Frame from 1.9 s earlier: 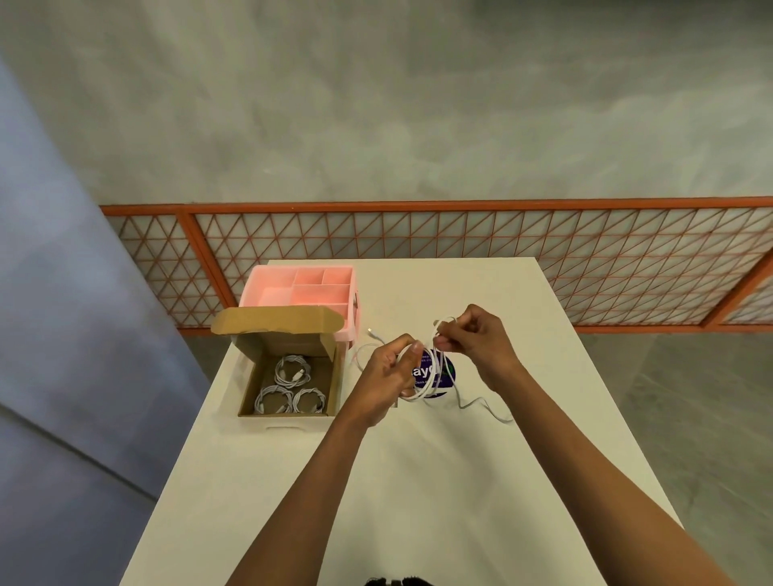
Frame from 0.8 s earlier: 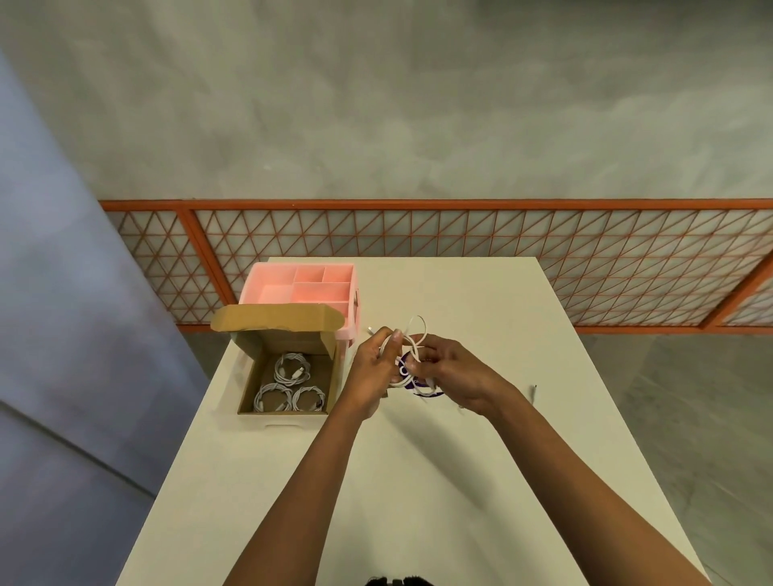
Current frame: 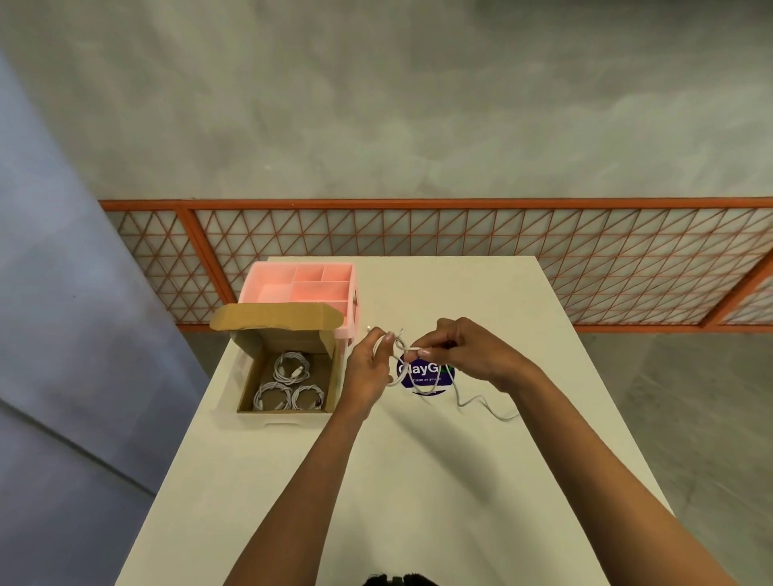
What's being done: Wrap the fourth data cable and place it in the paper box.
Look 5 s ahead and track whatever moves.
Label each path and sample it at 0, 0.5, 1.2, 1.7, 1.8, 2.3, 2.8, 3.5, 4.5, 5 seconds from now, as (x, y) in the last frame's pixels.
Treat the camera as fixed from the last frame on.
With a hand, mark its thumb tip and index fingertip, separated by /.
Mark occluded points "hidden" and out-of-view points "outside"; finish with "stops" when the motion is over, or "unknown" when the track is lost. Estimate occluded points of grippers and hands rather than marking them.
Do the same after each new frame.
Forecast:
white data cable: (394, 359) (381, 355) (408, 362) (406, 367) (406, 366) (412, 361) (404, 361) (389, 356) (393, 369) (395, 385)
left hand: (391, 331)/(396, 346) (378, 329)/(383, 344) (394, 352)/(395, 366) (416, 351)/(417, 353) (417, 347)/(418, 351) (421, 339)/(422, 344) (410, 340)/(412, 345) (397, 336)/(398, 340) (396, 352)/(397, 349) (411, 376)/(414, 362)
right hand: (417, 349)/(404, 349) (428, 322)/(415, 328) (454, 309)/(445, 311) (457, 315)/(449, 315) (460, 318)/(450, 319) (434, 342)/(434, 349) (424, 348)/(408, 360) (410, 375)/(404, 371) (441, 363)/(433, 360) (441, 366)/(439, 362)

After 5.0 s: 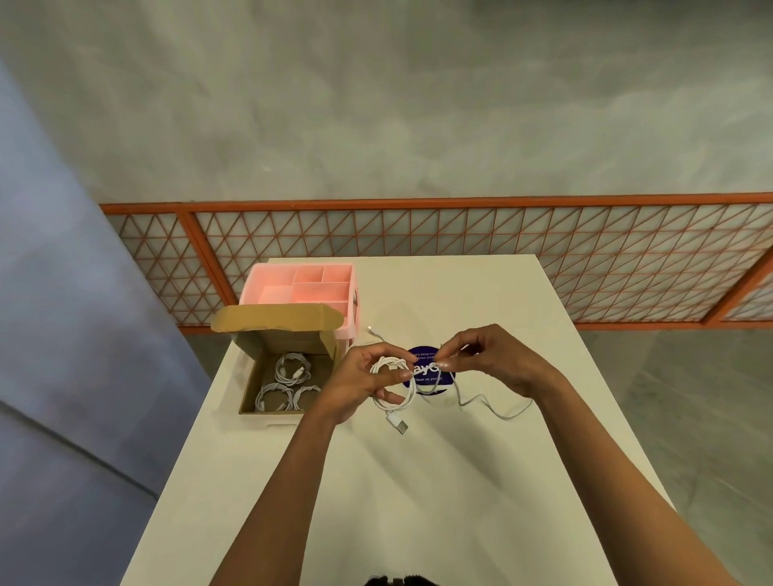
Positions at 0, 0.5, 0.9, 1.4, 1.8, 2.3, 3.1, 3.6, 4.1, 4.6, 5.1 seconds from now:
white data cable: (395, 384) (400, 380) (406, 371) (408, 369) (408, 371) (406, 372) (408, 369) (404, 368) (413, 356) stops
left hand: (410, 375)/(414, 362) (412, 361)/(407, 359) (416, 352)/(414, 349) (418, 349)/(414, 347) (422, 350)/(412, 350) (413, 349)/(413, 344) (411, 340)/(415, 346) (413, 344)/(417, 347) (411, 347)/(423, 365) (406, 347)/(414, 352) (402, 337)/(415, 345)
right hand: (440, 365)/(438, 361) (440, 345)/(438, 347) (436, 348)/(432, 355) (425, 369)/(420, 368) (420, 359)/(408, 375) (431, 360)/(429, 366) (436, 358)/(433, 356) (416, 372)/(417, 372) (427, 359)/(428, 355) (424, 361)/(423, 361) (411, 365)/(423, 357)

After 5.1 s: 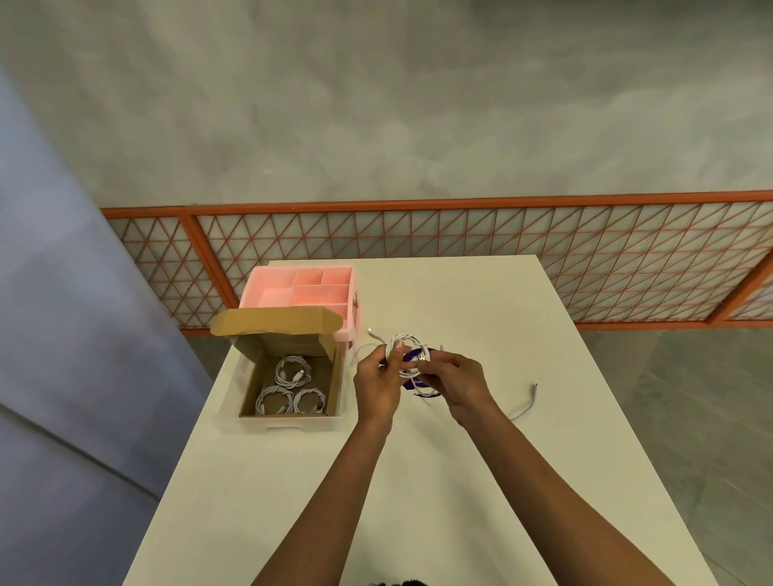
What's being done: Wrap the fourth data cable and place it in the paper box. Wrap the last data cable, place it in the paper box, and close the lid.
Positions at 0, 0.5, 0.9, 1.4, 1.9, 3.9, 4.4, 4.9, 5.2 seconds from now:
white data cable: (408, 356) (408, 363) (407, 367) (404, 370) (398, 373) (301, 394) stops
light grey data cable: (515, 416) (515, 416) (515, 416) (515, 416) (515, 416) (515, 416) (515, 416) (419, 350) (413, 328)
left hand: (401, 340)/(414, 347) (399, 350)/(412, 362) (398, 353)/(411, 368) (387, 347)/(402, 367) (395, 359)/(385, 361) (302, 375)/(302, 381) unknown
right hand: (411, 367)/(423, 359) (419, 368)/(418, 361) (416, 377)/(415, 373) (409, 391)/(416, 357) (410, 377)/(413, 371) (354, 381)/(343, 385) (403, 341)/(400, 342) (390, 340)/(382, 336) (395, 309)/(394, 315)

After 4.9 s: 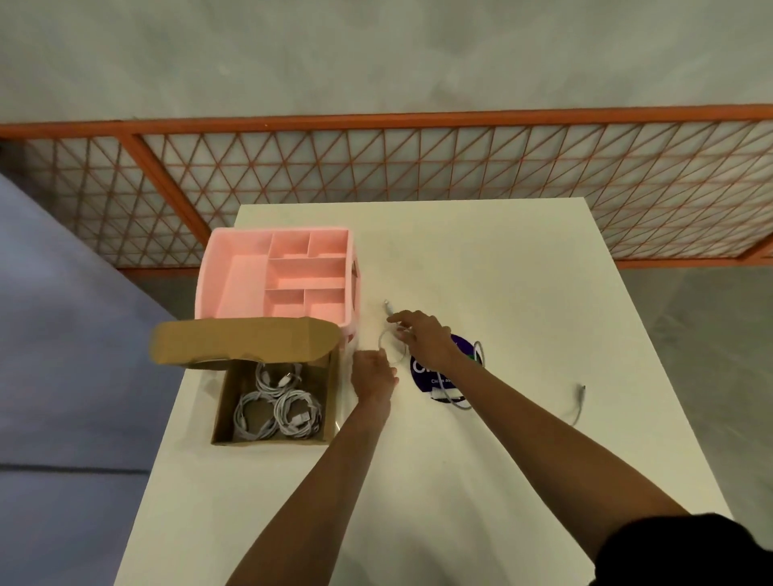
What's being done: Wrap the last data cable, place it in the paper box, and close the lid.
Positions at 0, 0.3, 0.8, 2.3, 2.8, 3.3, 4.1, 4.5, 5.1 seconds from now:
light grey data cable: (454, 393) (456, 393) (542, 439) outside outside outside outside (428, 573) (460, 564)
left hand: (379, 353)/(385, 357) (396, 322)/(398, 330) (409, 346)/(409, 388) (414, 389)/(420, 432) (409, 376)/(413, 403) (388, 367)/(412, 389) (389, 373)/(427, 352) (393, 378)/(411, 342) (423, 392)/(452, 393)
right hand: (401, 331)/(390, 323) (412, 304)/(409, 311) (480, 285)/(470, 298) (433, 385)/(438, 430) (427, 361)/(441, 407) (457, 362)/(444, 389) (465, 385)/(447, 392) (427, 457)/(410, 467) (436, 398)/(461, 422)

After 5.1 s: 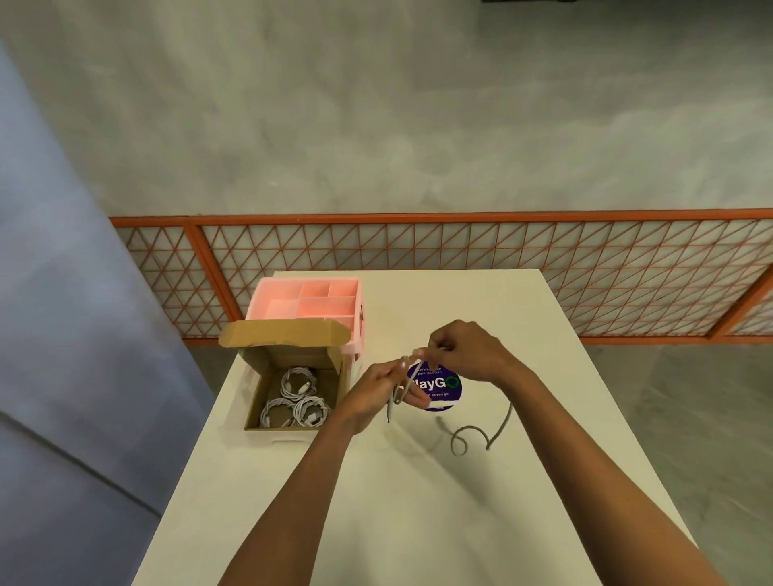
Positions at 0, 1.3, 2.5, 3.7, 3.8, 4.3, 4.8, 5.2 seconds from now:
left hand: (407, 358)/(426, 361) (409, 358)/(400, 376) (382, 338)/(397, 324) (409, 354)/(446, 364) (415, 355)/(436, 366) (409, 356)/(408, 374) (412, 351)/(401, 382) (411, 348)/(412, 380)
right hand: (412, 349)/(429, 366) (416, 366)/(418, 371) (418, 400)/(410, 414) (438, 319)/(447, 340) (438, 317)/(444, 342) (424, 373)/(419, 379) (425, 351)/(436, 381) (420, 341)/(446, 374)

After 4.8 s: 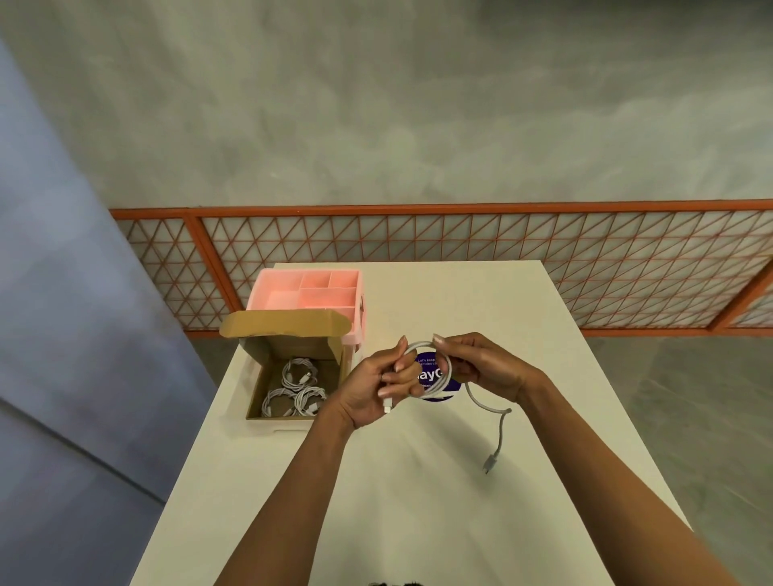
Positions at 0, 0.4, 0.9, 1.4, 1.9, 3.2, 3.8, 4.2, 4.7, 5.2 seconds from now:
light grey data cable: (428, 369) (429, 367) (418, 358) (408, 356) (418, 364) (415, 370) (404, 382) (401, 375) (402, 383) (411, 381)
left hand: (412, 340)/(400, 371) (411, 338)/(412, 369) (393, 329)/(395, 356) (389, 329)/(386, 356) (402, 337)/(396, 364) (400, 340)/(395, 367) (386, 362)/(382, 386) (380, 349)/(390, 374) (390, 355)/(403, 374) (393, 366)/(401, 383)
right hand: (425, 340)/(436, 370) (420, 331)/(446, 363) (443, 372)/(430, 366) (468, 343)/(455, 347) (462, 307)/(446, 308) (447, 388)/(437, 373) (469, 279)/(451, 277) (483, 302)/(474, 304) (399, 363)/(400, 370) (432, 327)/(431, 345)

